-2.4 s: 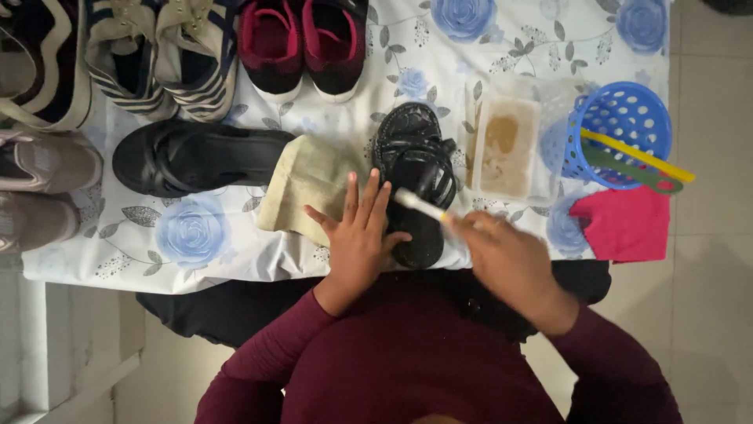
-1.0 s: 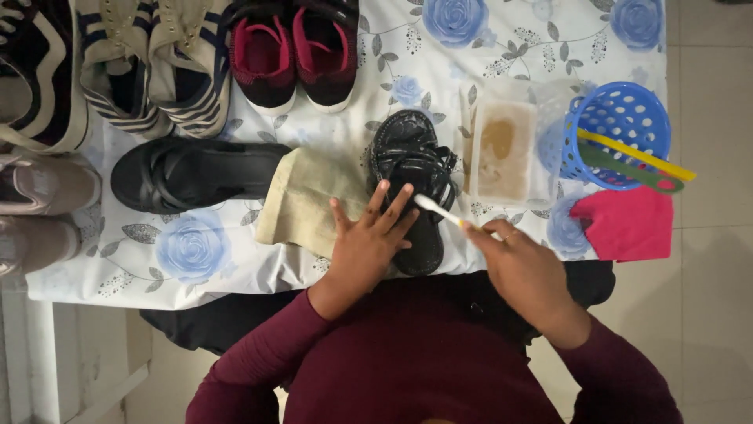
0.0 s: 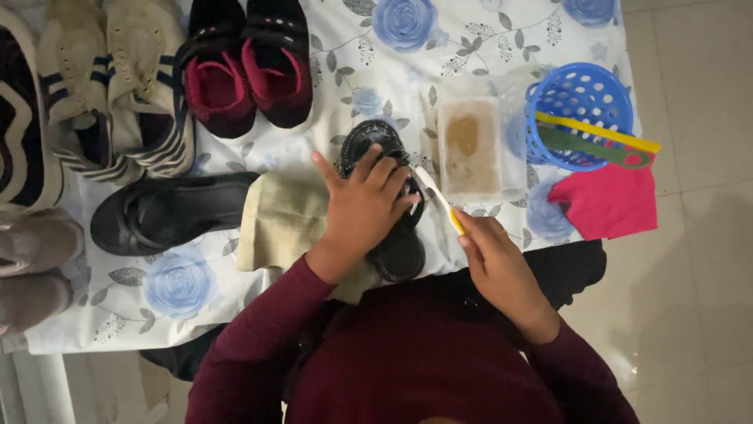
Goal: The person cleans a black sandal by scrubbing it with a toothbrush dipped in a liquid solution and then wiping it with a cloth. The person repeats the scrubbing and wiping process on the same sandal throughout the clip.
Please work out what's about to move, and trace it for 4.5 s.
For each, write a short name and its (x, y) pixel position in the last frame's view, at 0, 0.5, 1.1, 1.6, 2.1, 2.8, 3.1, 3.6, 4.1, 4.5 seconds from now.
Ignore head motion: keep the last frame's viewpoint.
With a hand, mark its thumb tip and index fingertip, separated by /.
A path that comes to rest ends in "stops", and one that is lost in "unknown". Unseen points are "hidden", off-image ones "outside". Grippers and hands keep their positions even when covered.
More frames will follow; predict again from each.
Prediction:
yellow and white toothbrush: (452, 216) (453, 215) (441, 249) (443, 253) (431, 244) (434, 241) (433, 242) (457, 267) (452, 271) (453, 280)
left hand: (414, 195)/(404, 169) (407, 193)/(402, 185) (373, 198)/(368, 197) (375, 200)/(418, 171) (370, 201)/(408, 168) (373, 201)/(391, 186) (373, 201)/(391, 186) (405, 263)/(388, 212) (402, 301)/(381, 215) (396, 299)/(380, 218)
right hand: (460, 238)/(453, 207) (458, 234)/(454, 206) (445, 266)/(441, 257) (445, 269)/(440, 254) (436, 259)/(431, 243) (439, 256)/(432, 245) (435, 256)/(430, 245) (466, 284)/(455, 270) (471, 284)/(454, 277) (473, 285)/(454, 284)

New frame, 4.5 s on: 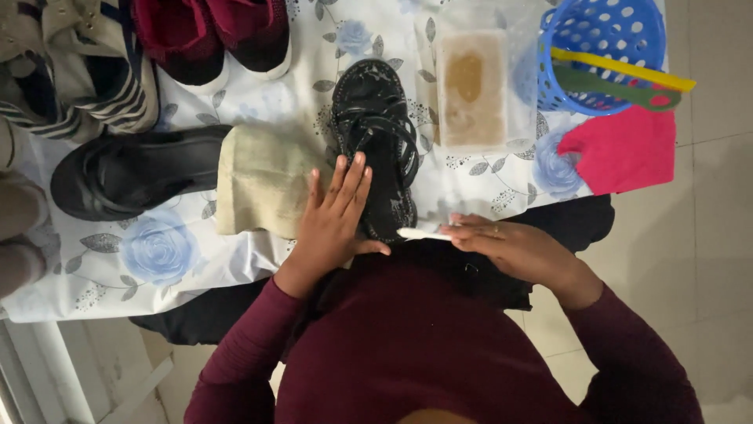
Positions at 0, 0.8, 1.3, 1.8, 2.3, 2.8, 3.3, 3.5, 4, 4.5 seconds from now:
yellow and white toothbrush: (451, 237) (438, 235) (450, 210) (414, 189) (441, 179) (501, 127) (485, 108) (491, 107) stops
beige cloth: (267, 180) (267, 180) (267, 180) (267, 180) (267, 180) (267, 180) (307, 189) (304, 193) (342, 217) (402, 221)
black strappy sandal: (376, 150) (373, 154) (369, 157) (367, 157) (359, 160) (375, 148) stops
left hand: (390, 258)/(370, 169) (388, 254)/(367, 170) (388, 255)/(363, 172) (388, 253)/(342, 166) (395, 255)/(346, 174) (480, 204)/(473, 142) (287, 166)/(241, 137) (265, 166)/(235, 150) (310, 211)/(274, 172) (356, 225)/(351, 187)
right hand: (473, 242)/(452, 241) (474, 239)/(435, 246) (484, 218)/(443, 223) (436, 215)/(400, 198) (461, 217)/(429, 185) (543, 154)/(508, 137) (483, 168)/(481, 120) (434, 183)/(427, 142) (366, 266)/(356, 203) (445, 199)/(430, 159)

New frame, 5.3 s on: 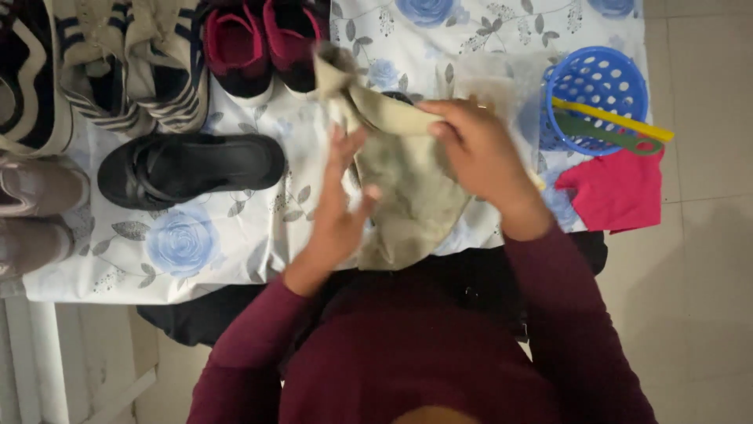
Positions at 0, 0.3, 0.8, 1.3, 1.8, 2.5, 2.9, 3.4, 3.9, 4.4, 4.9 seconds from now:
beige cloth: (400, 171) (363, 138) (362, 143) (374, 143) (381, 154) (378, 158) (410, 193) (415, 206) (425, 206) (384, 146) (385, 150)
black strappy sandal: (398, 99) (387, 124) (374, 154) (357, 155) (357, 155) (357, 156) (360, 165) (359, 158) (377, 156) (369, 151) (368, 147)
left hand: (376, 186)/(336, 127) (413, 212)/(388, 176) (422, 225)/(389, 169) (403, 198)/(401, 193) (424, 212)/(408, 170) (415, 207)/(410, 178) (406, 205)/(413, 174) (408, 203)/(410, 185) (409, 205)/(413, 188) (410, 205)/(407, 181) (405, 200)/(410, 177)
right hand: (429, 127)/(419, 105) (370, 102)/(365, 91) (379, 130)/(375, 120) (375, 109)/(387, 98) (357, 115)/(357, 99) (359, 112)/(350, 108) (349, 125)/(342, 119) (360, 116)/(348, 115) (359, 151)/(356, 152) (391, 126)/(378, 108) (397, 126)/(397, 120)

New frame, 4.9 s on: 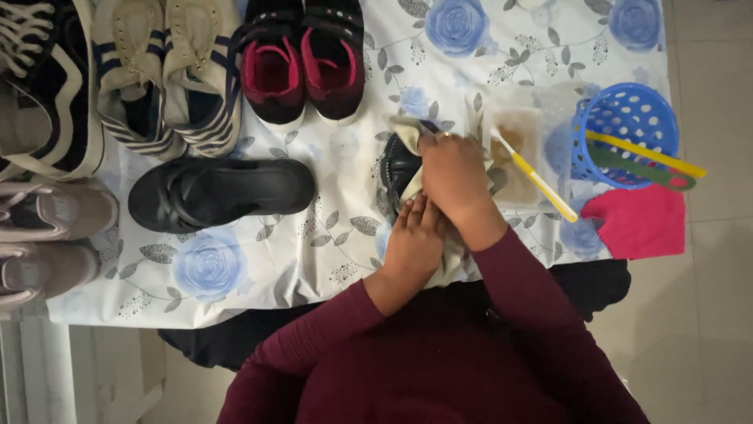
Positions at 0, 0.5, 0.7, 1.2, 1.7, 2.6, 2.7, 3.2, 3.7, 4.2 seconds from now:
beige cloth: (418, 179) (454, 185) (447, 196) (432, 212) (422, 189) (418, 215) (420, 218) (441, 243) (435, 240) (438, 256)
black strappy sandal: (401, 177) (412, 189) (417, 183) (418, 182) (402, 183) (425, 189) (424, 193) (420, 200) (422, 193) (418, 201)
left hand: (437, 230)/(443, 207) (433, 232)/(436, 221) (431, 233)/(432, 241) (438, 235)/(439, 229) (444, 228)/(444, 217) (442, 248)/(392, 195) (442, 248)/(396, 200) (451, 303)/(436, 219) (428, 260)/(438, 209) (440, 285)/(450, 237)
right hand: (431, 157)/(431, 151) (396, 190)/(375, 181) (406, 213)/(394, 213) (412, 196)/(399, 199) (431, 146)/(419, 136) (412, 227)/(435, 198) (420, 239)/(434, 206) (432, 266)/(447, 235) (442, 251)/(451, 219) (450, 265)/(452, 250)

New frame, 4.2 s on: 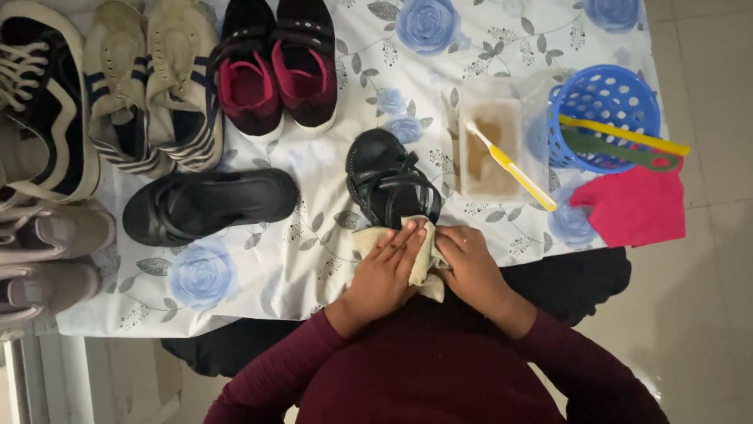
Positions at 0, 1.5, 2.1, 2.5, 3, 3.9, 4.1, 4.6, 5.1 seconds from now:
beige cloth: (418, 251) (388, 162) (348, 206) (305, 236) (340, 231) (366, 234) (380, 258) (378, 241) (374, 254)
black strappy sandal: (397, 198) (394, 200) (392, 184) (392, 184) (392, 184) (392, 184) (392, 184) (392, 184) (386, 186)
left hand: (422, 279)/(424, 231) (376, 177)/(374, 134) (375, 231)/(313, 174) (318, 245)/(297, 216) (340, 234)/(327, 184) (343, 221)/(328, 203) (348, 233)/(338, 213) (334, 234)/(339, 207) (399, 251)/(402, 218)
right hand: (432, 259)/(432, 244) (414, 158)/(403, 138) (365, 209)/(355, 180) (324, 243)/(299, 206) (382, 242)/(362, 214) (386, 266)/(385, 206) (444, 263)/(423, 244) (410, 245)/(394, 229) (425, 237)/(403, 210)

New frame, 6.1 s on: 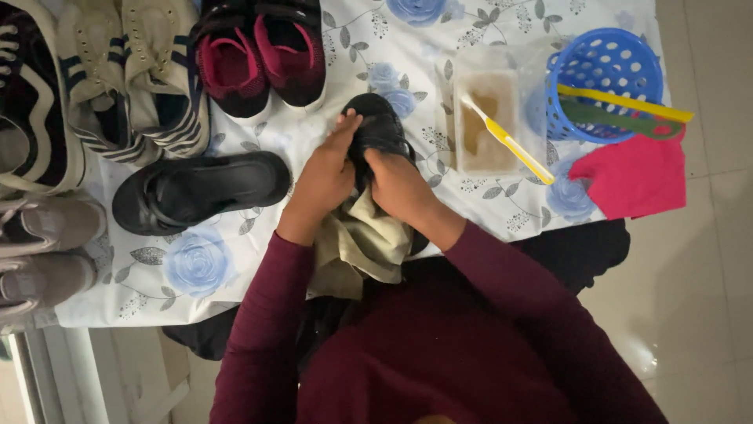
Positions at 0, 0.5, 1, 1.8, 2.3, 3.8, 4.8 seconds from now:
beige cloth: (362, 241) (368, 250) (369, 253) (379, 247) (399, 256) (275, 221) (288, 207)
left hand: (341, 160)/(360, 117) (344, 162)/(360, 121) (350, 171)/(361, 121) (371, 157)/(366, 109) (380, 277)/(363, 221) (395, 233)/(343, 173) (339, 153)/(330, 158)
right hand: (373, 174)/(365, 154) (416, 212)/(391, 213) (403, 217)/(380, 220) (399, 162)/(390, 158) (410, 203)/(388, 216) (391, 228)/(379, 191) (407, 215)/(414, 195)

